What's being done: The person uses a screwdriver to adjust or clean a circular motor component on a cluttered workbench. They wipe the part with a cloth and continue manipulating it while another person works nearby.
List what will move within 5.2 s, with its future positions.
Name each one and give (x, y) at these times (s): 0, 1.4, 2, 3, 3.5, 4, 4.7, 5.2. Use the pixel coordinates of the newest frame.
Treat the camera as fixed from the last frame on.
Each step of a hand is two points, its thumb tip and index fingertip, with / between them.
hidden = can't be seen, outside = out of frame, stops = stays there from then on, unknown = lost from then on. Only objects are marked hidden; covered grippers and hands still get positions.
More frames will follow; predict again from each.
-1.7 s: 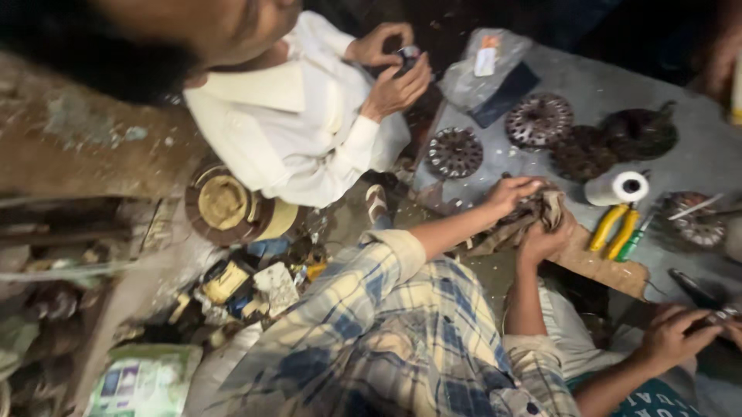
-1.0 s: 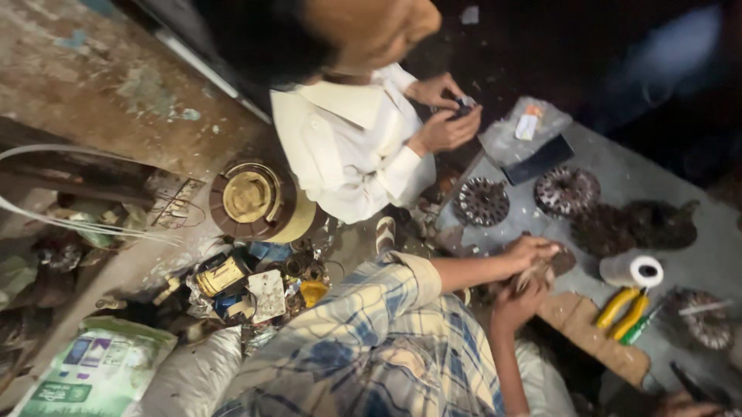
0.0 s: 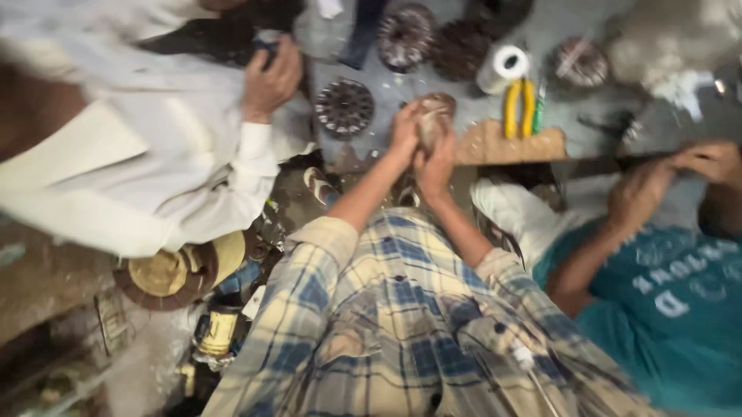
brown slotted motor stator: (435, 116) (434, 120) (445, 128) (407, 118) (406, 117) (405, 124) (411, 120) (358, 168)
brown wiping cloth: (431, 131) (450, 134) (474, 119) (430, 153) (426, 141) (422, 113) (418, 165) (411, 151)
left hand: (433, 94)/(438, 88) (429, 97)/(438, 94) (443, 122)/(434, 97) (394, 94)/(399, 88) (398, 96)/(403, 88) (402, 97)/(408, 88) (412, 103)/(408, 91) (337, 163)/(337, 150)
right hand: (424, 150)/(430, 126) (450, 148)/(452, 121) (470, 128)/(482, 103) (432, 153)/(427, 132) (431, 145)/(423, 119) (423, 118)/(417, 95) (431, 170)/(426, 147) (425, 155)/(420, 130)

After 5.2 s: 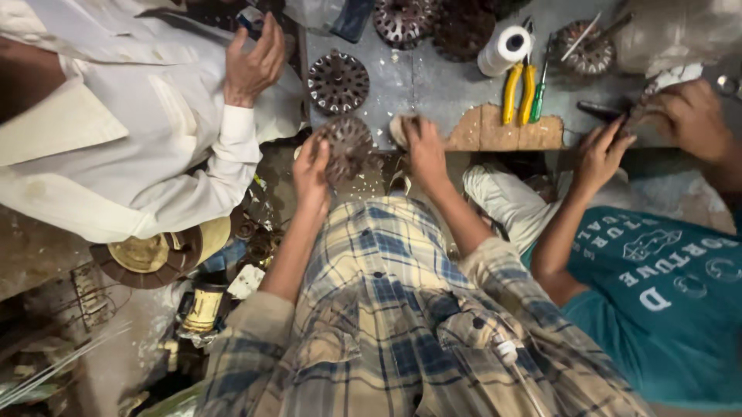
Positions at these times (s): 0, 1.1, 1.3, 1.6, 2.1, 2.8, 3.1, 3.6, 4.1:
brown slotted motor stator: (345, 148) (340, 145) (335, 144) (340, 150) (347, 141) (423, 155) (480, 148) (600, 136) (630, 109)
brown wiping cloth: (402, 132) (394, 128) (405, 113) (399, 119) (414, 79) (442, 98) stops
left hand: (324, 142)/(324, 128) (316, 137)/(319, 124) (312, 137)/(316, 125) (313, 142)/(319, 130) (302, 126)/(311, 113) (378, 133)/(389, 128) (391, 136)/(391, 125) (336, 146)/(337, 137) (342, 121)/(346, 94)
right hand: (417, 137)/(412, 111) (399, 105)/(380, 77) (415, 86)/(406, 47) (401, 99)/(385, 66) (380, 105)/(401, 68) (406, 167)/(410, 146) (462, 154)/(463, 144) (629, 113)/(635, 102) (641, 103)/(672, 78)

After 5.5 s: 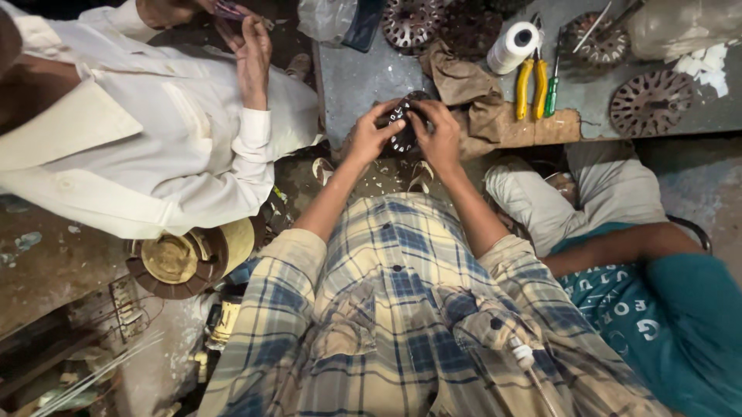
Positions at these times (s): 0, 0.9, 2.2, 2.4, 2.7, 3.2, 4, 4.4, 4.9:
dark stator with white inserts: (402, 125) (411, 118) (406, 113) (414, 114) (416, 112) (417, 110) (422, 106) (422, 99) (424, 99)
left hand: (405, 123)/(401, 100) (412, 111)/(410, 93) (404, 73)/(409, 65) (406, 96)/(413, 81) (410, 96)/(417, 84) (412, 96)/(417, 86) (415, 84)/(417, 81) (414, 76)/(413, 74) (408, 74)/(409, 70)
right hand: (412, 114)/(417, 102) (426, 119)/(431, 113) (416, 116)/(422, 94) (419, 115)/(426, 99) (421, 103)/(426, 95) (420, 102)/(426, 97) (406, 115)/(424, 93) (409, 120)/(423, 90) (409, 118)/(421, 87)

